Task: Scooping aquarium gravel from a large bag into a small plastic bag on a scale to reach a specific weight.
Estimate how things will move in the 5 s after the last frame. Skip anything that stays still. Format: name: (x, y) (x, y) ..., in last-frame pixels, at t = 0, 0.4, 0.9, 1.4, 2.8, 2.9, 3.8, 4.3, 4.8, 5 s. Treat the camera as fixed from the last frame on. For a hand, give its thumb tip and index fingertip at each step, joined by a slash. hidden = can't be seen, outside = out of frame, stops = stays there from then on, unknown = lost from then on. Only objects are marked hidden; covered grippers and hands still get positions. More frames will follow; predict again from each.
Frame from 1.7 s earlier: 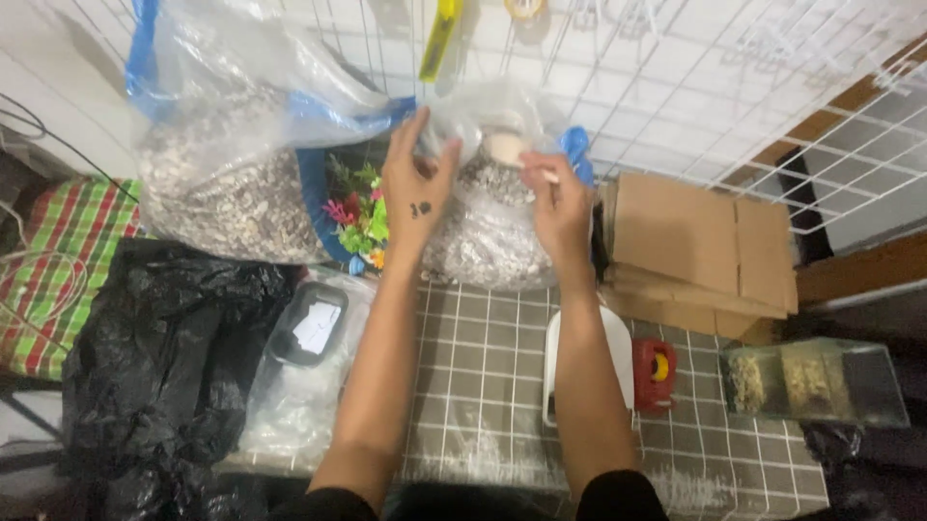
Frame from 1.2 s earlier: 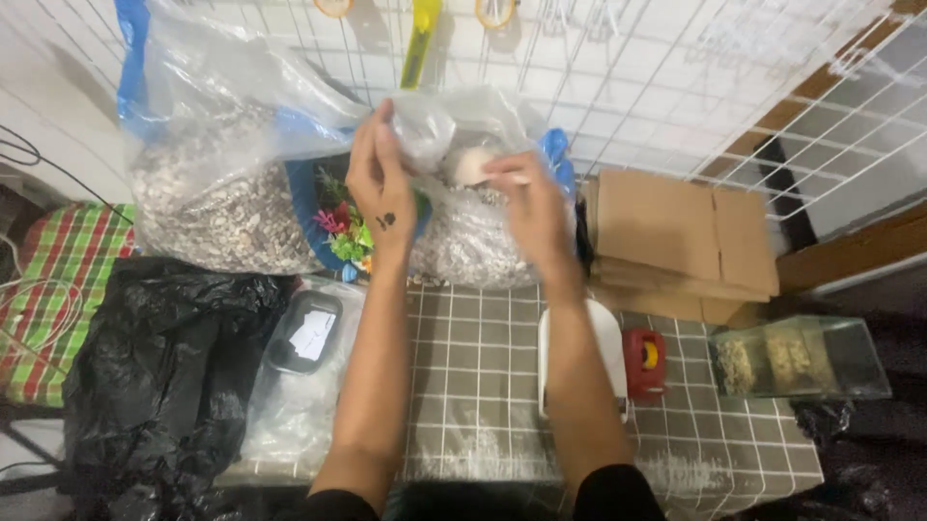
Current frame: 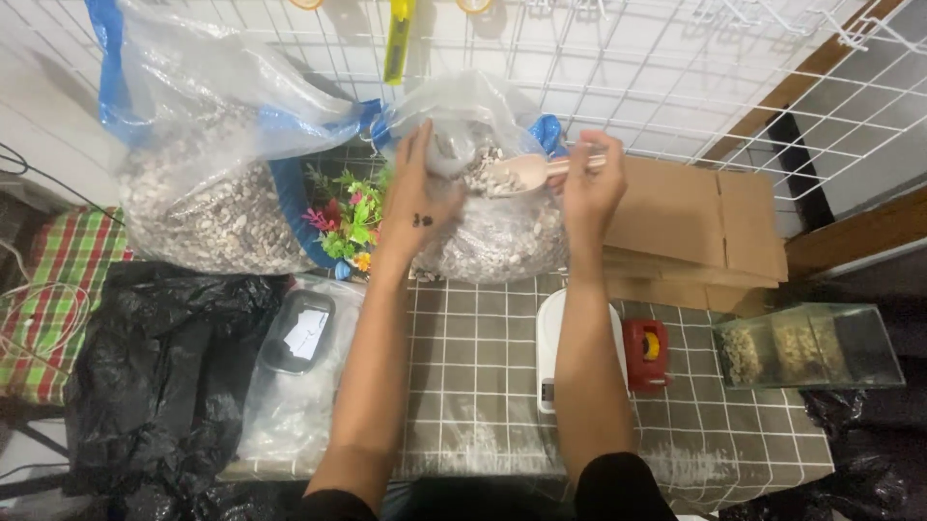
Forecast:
pale pink plastic scoop: (539, 171) (561, 156) (497, 148) (490, 144) (514, 174) (515, 173) (505, 149) (523, 146) stops
left hand: (464, 195)/(431, 122) (445, 167)/(437, 125) (450, 169)/(445, 125) (451, 174)/(446, 128) (462, 185)/(443, 136) (456, 198)/(443, 139) (450, 178)/(443, 128) (443, 175)/(443, 126) (465, 209)/(441, 146) (461, 216)/(439, 158)
right hand: (584, 143)/(583, 134) (616, 135)/(614, 128) (520, 142)/(523, 139) (511, 145)/(512, 132) (543, 148)/(541, 145) (552, 146)/(547, 142) (542, 142)/(536, 130) (555, 145)/(564, 122) (543, 138)/(546, 138) (540, 140)/(544, 139)

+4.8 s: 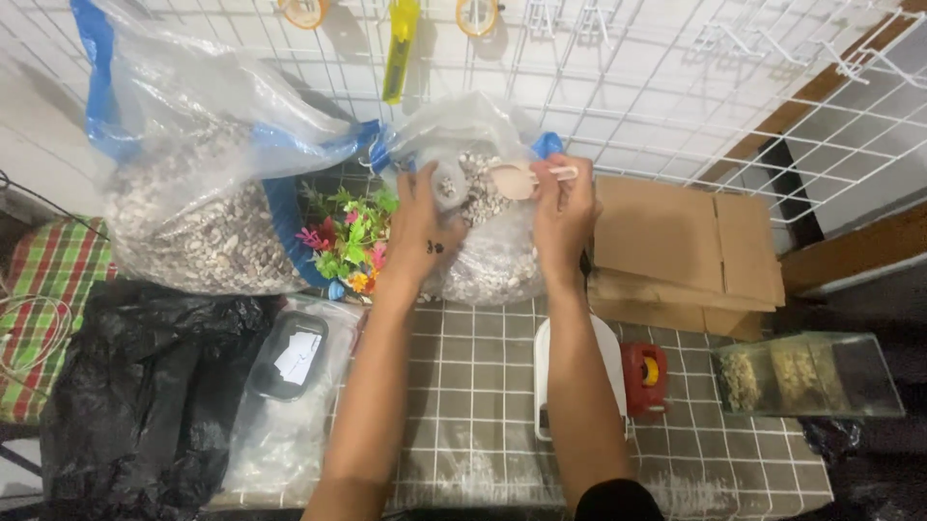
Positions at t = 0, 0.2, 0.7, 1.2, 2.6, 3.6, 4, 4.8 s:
pale pink plastic scoop: (527, 178) (527, 172) (492, 181) (482, 196) (571, 180) (483, 189) (518, 179) (517, 192)
small clear plastic bag: (445, 179) (441, 183) (438, 185) (425, 179) (458, 187) (441, 184) stops
left hand: (463, 231)/(439, 167) (459, 238)/(436, 178) (439, 225)/(429, 181) (422, 202)/(408, 183) (454, 181)/(456, 161) (440, 184)/(445, 153) (430, 180)/(426, 145) (434, 196)/(434, 151)
right hand: (543, 162)/(546, 162) (541, 165)/(544, 163) (513, 169)/(513, 166) (505, 179)/(506, 177) (619, 163)/(621, 161) (494, 178)/(488, 189) (530, 161)/(540, 163) (549, 167)/(549, 172)

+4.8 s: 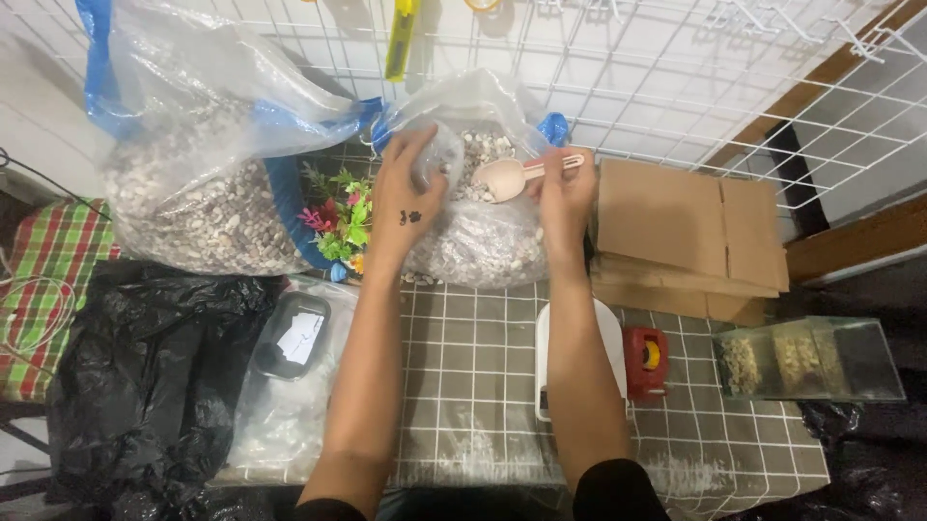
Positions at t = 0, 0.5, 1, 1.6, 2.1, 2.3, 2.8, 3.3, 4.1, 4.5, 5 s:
pale pink plastic scoop: (521, 174) (566, 156) (524, 153) (543, 145) (526, 157) (491, 149) (502, 159) (460, 166) (473, 171) (536, 169) (522, 178)
small clear plastic bag: (442, 158) (461, 163) (460, 165) (455, 160) (412, 156) (412, 159) (407, 154) (390, 153) (404, 152) (440, 142) (442, 158)
left hand: (437, 176)/(438, 130) (456, 174)/(460, 129) (449, 168)/(466, 126) (446, 156)/(442, 123) (395, 146)/(387, 114) (405, 148)/(389, 116) (385, 151)/(379, 113) (367, 158)/(371, 112) (383, 154)/(384, 105) (442, 144)/(420, 93) (422, 168)/(434, 135)
right hand: (554, 148)/(553, 153) (618, 139)/(610, 148) (548, 137)/(554, 144) (565, 137)/(570, 138) (545, 139)/(546, 144) (516, 149)/(513, 147) (528, 153)/(525, 148) (474, 184)/(458, 160) (489, 168)/(489, 143) (559, 144)/(558, 139) (546, 146)/(543, 153)

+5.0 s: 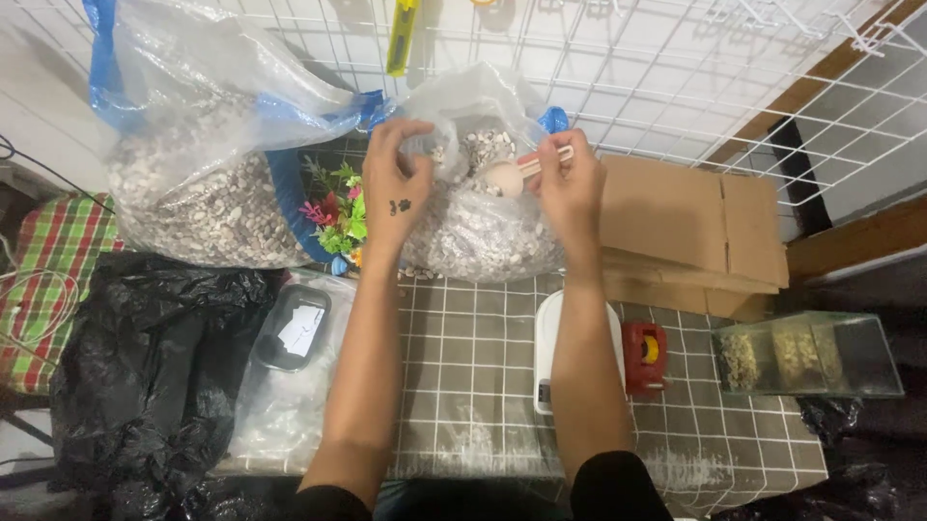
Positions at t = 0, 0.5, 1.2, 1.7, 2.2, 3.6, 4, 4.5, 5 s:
pale pink plastic scoop: (520, 172) (546, 160) (488, 155) (532, 164) (526, 167) (528, 133) (527, 129) (523, 154) (535, 164)
small clear plastic bag: (440, 152) (452, 150) (451, 152) (441, 148) (436, 149) (459, 144) (454, 147) (448, 143) (438, 153)
left hand: (421, 161)/(432, 129) (449, 173)/(448, 132) (430, 158)/(449, 111) (461, 160)/(423, 105) (425, 153)/(439, 134) (433, 138)/(447, 113) (435, 146)/(438, 114) (426, 152)/(433, 110) (455, 169)/(467, 151)
right hand: (545, 140)/(542, 147) (594, 139)/(593, 128) (491, 161)/(487, 149) (554, 142)/(562, 115) (554, 140)/(554, 142) (572, 127)/(581, 108) (552, 137)/(572, 103) (545, 140)/(543, 138) (556, 137)/(570, 111)

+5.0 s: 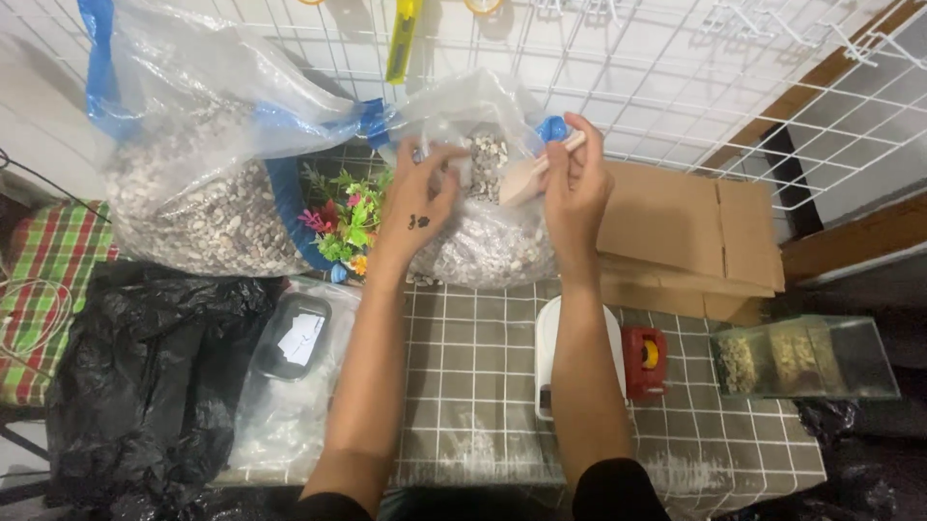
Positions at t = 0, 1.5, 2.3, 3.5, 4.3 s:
pale pink plastic scoop: (536, 171) (498, 132) (509, 168) (549, 170) (508, 144)
small clear plastic bag: (439, 159) (456, 168) (434, 165) (435, 162) (452, 156)
left hand: (455, 176)/(468, 158) (467, 209)/(480, 205) (462, 172)/(452, 173) (427, 179)/(443, 168) (453, 156)/(455, 123)
right hand: (556, 144)/(570, 118) (475, 139)/(498, 150) (513, 137)/(519, 146) (595, 149)/(593, 133) (551, 139)/(545, 121)

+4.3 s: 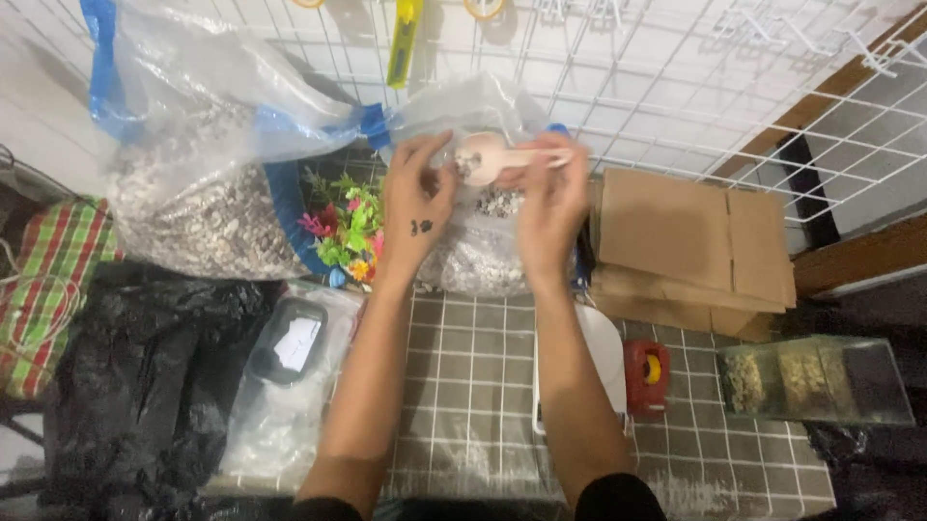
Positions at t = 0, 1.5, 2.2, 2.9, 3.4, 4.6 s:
pale pink plastic scoop: (504, 158) (552, 161) (526, 165) (505, 190) (544, 172) (529, 161)
left hand: (450, 167)/(453, 135) (427, 164)/(446, 138) (417, 160)/(435, 135) (409, 153)/(425, 129) (417, 154)/(431, 133) (431, 165)/(436, 138)
right hand: (548, 153)/(542, 135) (605, 151)/(598, 152) (556, 150)/(556, 136) (537, 165)/(532, 165) (602, 154)/(602, 141) (559, 155)/(560, 142)

